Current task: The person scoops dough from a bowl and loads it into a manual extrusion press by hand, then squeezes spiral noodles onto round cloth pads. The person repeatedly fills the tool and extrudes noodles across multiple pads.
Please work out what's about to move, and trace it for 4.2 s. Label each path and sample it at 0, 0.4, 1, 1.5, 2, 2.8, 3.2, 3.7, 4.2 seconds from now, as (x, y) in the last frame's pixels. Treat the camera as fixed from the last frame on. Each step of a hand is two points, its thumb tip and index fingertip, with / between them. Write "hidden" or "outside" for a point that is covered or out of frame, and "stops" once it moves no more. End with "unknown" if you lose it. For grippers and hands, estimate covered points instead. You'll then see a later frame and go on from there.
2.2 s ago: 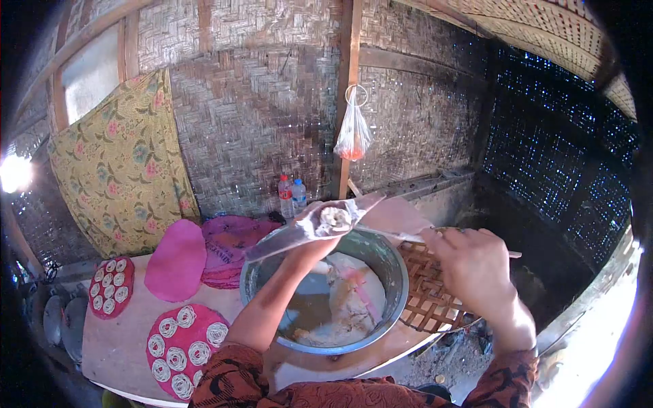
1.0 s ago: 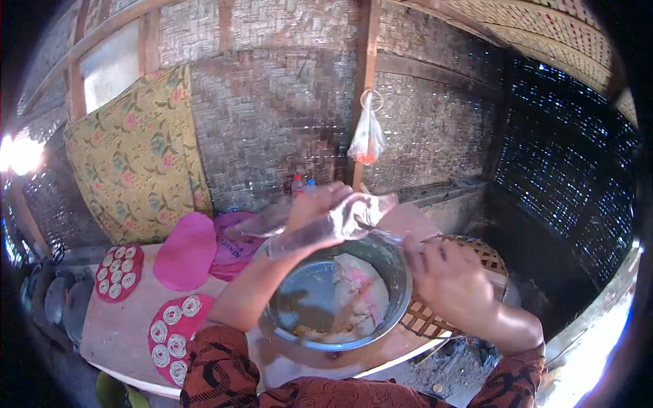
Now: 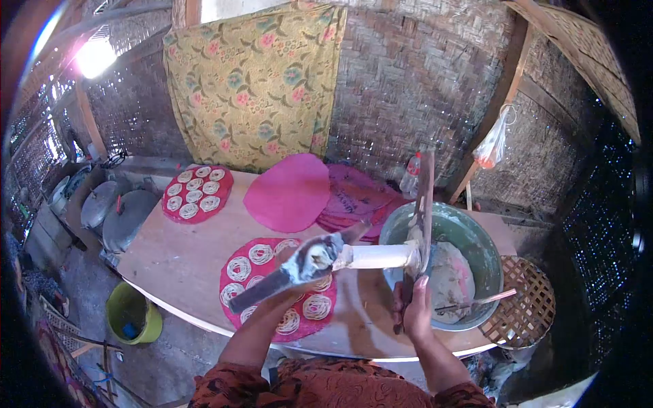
wooden press handle with brass barrel: (309, 261) (275, 281) (312, 277) (281, 252) (278, 247) (290, 259) (318, 240) stops
wooden press plunger: (413, 250) (339, 268) (367, 253) (299, 240) (295, 232) (300, 245) (328, 227) stops
left hand: (332, 258)/(328, 243) (288, 312)/(294, 285) (235, 223)/(266, 209) (241, 195)/(257, 195) (228, 183)/(240, 185) (245, 196)/(257, 200) (266, 185)/(279, 187) stops
right hand: (422, 278)/(392, 282) (327, 303)/(341, 258) (357, 291)/(333, 309) (294, 237)/(291, 265) (286, 235)/(289, 262) (299, 250)/(302, 274) (323, 225)/(324, 253) stops

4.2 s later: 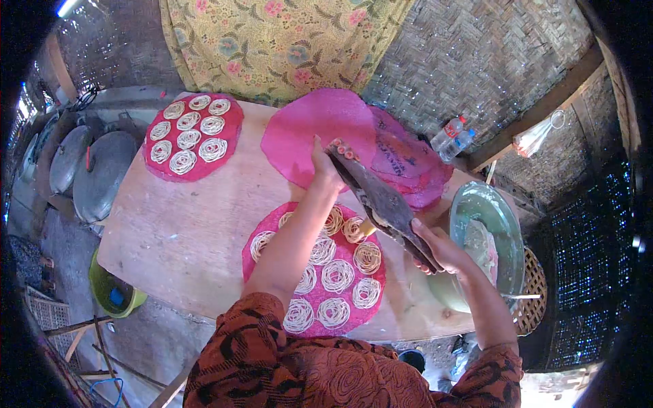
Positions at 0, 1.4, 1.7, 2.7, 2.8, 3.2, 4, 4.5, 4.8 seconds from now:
wooden press handle with brass barrel: (375, 218) (199, 234) (305, 276) (417, 182) stops
wooden press plunger: (389, 204) (202, 209) (322, 260) (406, 181) stops
pink pad with white noodle spirals: (318, 269) (318, 269) (318, 269) (310, 274) (311, 275) (314, 274) (180, 221) (151, 200) (153, 203)
left hand: (313, 135)/(335, 144) (96, 233)/(119, 235) (207, 171)/(226, 203) (242, 262)/(240, 259) (243, 259)/(244, 261) (243, 262)/(244, 266) (123, 208)/(125, 203) (113, 203)/(114, 206) (91, 258)/(95, 259)
right hand: (416, 221)/(413, 248) (383, 201)/(377, 191) (369, 331)/(355, 305) (391, 259)/(394, 251) (388, 266)/(393, 262) (385, 262)/(385, 263) (259, 209)/(262, 214) (200, 198)/(206, 200) (196, 202)/(199, 204)

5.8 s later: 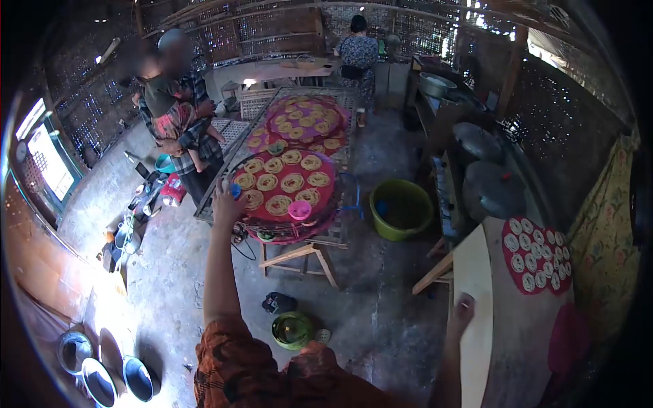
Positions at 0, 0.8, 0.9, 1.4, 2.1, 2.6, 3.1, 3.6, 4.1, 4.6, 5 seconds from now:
small blue cup: (234, 191) (276, 141) (275, 134) hidden hidden hidden hidden hidden hidden hidden hidden
small pink cup: (300, 210) (320, 191) (343, 188) (377, 253) (476, 274) (507, 275) stops
pink pad with yellow noodle spirals: (283, 185) (283, 185) (283, 185) (283, 185) (283, 185) (283, 185) (287, 199) (313, 100) (313, 117) stops
dark woven bamboo tray: (286, 223) (286, 223) (286, 223) (286, 223) (286, 223) (286, 223) (269, 235) (292, 105) (338, 160) (531, 343) (512, 365)
left hand: (243, 196)/(229, 176) (278, 145)/(277, 133) (280, 139)/(279, 129) (364, 268)/(380, 246) (416, 280)/(418, 256) (311, 195)/(313, 182) (229, 166)/(229, 168) (214, 142)/(221, 143) (216, 162)/(219, 159) (344, 163)/(350, 153) (488, 266)/(493, 262)
right hand: (460, 300)/(461, 296) (313, 178)/(314, 175) (340, 172)/(341, 168) (370, 250)/(381, 236) (468, 278)/(478, 270) (475, 245)/(487, 246) (330, 184)/(330, 188) (330, 78)/(326, 77) (382, 161)/(380, 159) (514, 403)/(523, 400) outside

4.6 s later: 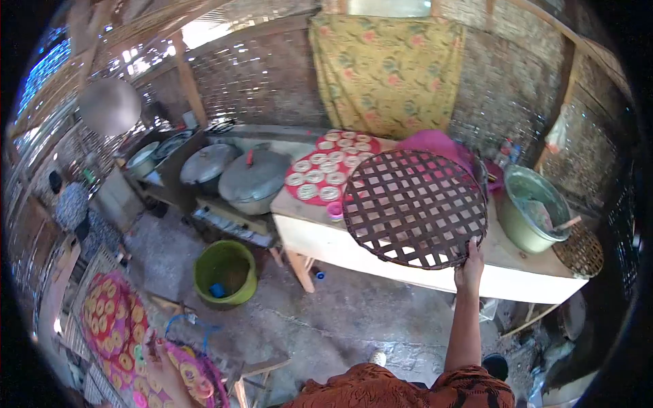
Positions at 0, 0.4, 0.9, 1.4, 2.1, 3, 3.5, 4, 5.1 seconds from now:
wooden press handle with brass barrel: (484, 173) (484, 173) (484, 173) (484, 171) (551, 176) (545, 170) (515, 149) (439, 167) (428, 199)
wooden press plunger: (478, 174) (478, 174) (478, 174) (479, 172) (561, 183) (555, 173) (529, 149) (457, 169) (438, 201)
dark woven bamboo tray: (414, 209) (426, 221) (424, 216) stops
purple mesh pad: (468, 166) (468, 166) (468, 166) (468, 166) (475, 168) (429, 214) stops
left hand: (158, 344)/(149, 332) (316, 250)/(314, 242) (405, 248)/(409, 238) (415, 188)/(417, 182) (480, 168)/(478, 166) (397, 194)/(394, 196) (388, 189)/(379, 175) (380, 136)/(380, 131) (404, 153)/(411, 163)
right hand: (471, 239)/(471, 227) (474, 228)/(471, 228) (463, 179)/(466, 178) (476, 184)/(486, 182) (550, 191)/(546, 194) (542, 188)/(538, 185) (514, 171)/(511, 165) (468, 178)/(455, 192) (454, 197)/(456, 220)

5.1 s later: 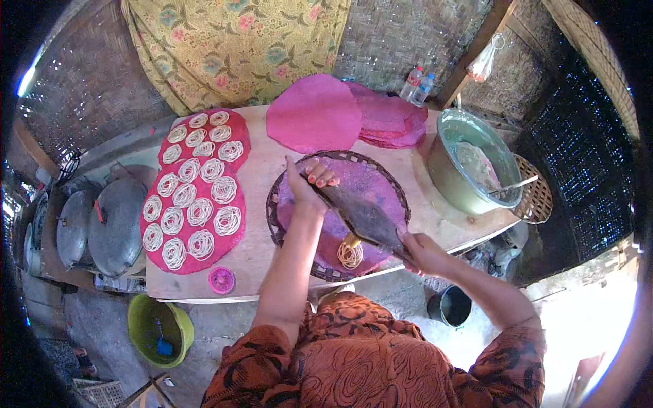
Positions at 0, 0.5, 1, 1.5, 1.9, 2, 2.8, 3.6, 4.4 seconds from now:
wooden press handle with brass barrel: (354, 234) (380, 238) (381, 232) (390, 224) (401, 285) (341, 239) (491, 109) (489, 117) (491, 126)
wooden press plunger: (365, 217) (388, 220) (394, 217) (406, 210) (404, 256) (409, 259) (555, 145) hidden hidden
knife with wooden handle: (513, 186) (513, 186) (513, 186) (513, 186) (513, 186) (513, 186) (513, 186) (501, 181) (482, 184)
left hand: (288, 156)/(306, 175) (326, 166)/(353, 176) (370, 217)/(377, 237) (353, 260)/(346, 231) (428, 264)/(417, 238) (434, 267)/(423, 243) (499, 124)/(501, 115) (498, 124)/(493, 113) (498, 132)/(494, 117)
right hand: (402, 230)/(409, 262) (425, 238)/(427, 263) (428, 239)/(424, 261) (437, 237)/(429, 254) (463, 239)/(464, 243) (461, 235)/(464, 239) (579, 135)/(579, 133) (517, 185)/(515, 185) (492, 186)/(483, 183)

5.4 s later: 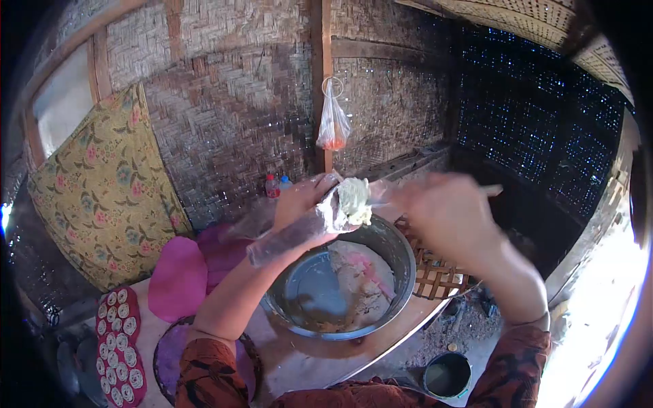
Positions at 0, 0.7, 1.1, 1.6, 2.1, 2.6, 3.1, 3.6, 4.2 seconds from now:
wooden press handle with brass barrel: (329, 214) (305, 220) (290, 193) (259, 183) (159, 255) (183, 371) (163, 394) (141, 380) (139, 381)
wooden press plunger: (253, 221) (230, 242) (228, 260) (235, 292) (247, 331) (186, 345) (144, 386) (138, 360) (137, 366)
knife with wooden handle: (398, 199) (358, 232) (334, 229) (359, 259) (384, 286) stops
left hand: (352, 219)/(340, 195) (327, 218)/(312, 195) (307, 189)/(305, 178) (268, 173)/(258, 168) (162, 258)/(171, 256) (198, 379)/(188, 358) outside/(181, 400) (99, 331)/(108, 325) (104, 342)/(109, 340)
right hand: (415, 216)/(411, 201) (409, 256)/(399, 236) (373, 257)/(363, 228) (383, 267)/(372, 256) (276, 302)/(239, 341) (192, 370)/(191, 328) outside/(151, 378) (154, 373)/(171, 395) (148, 380)/(170, 397)

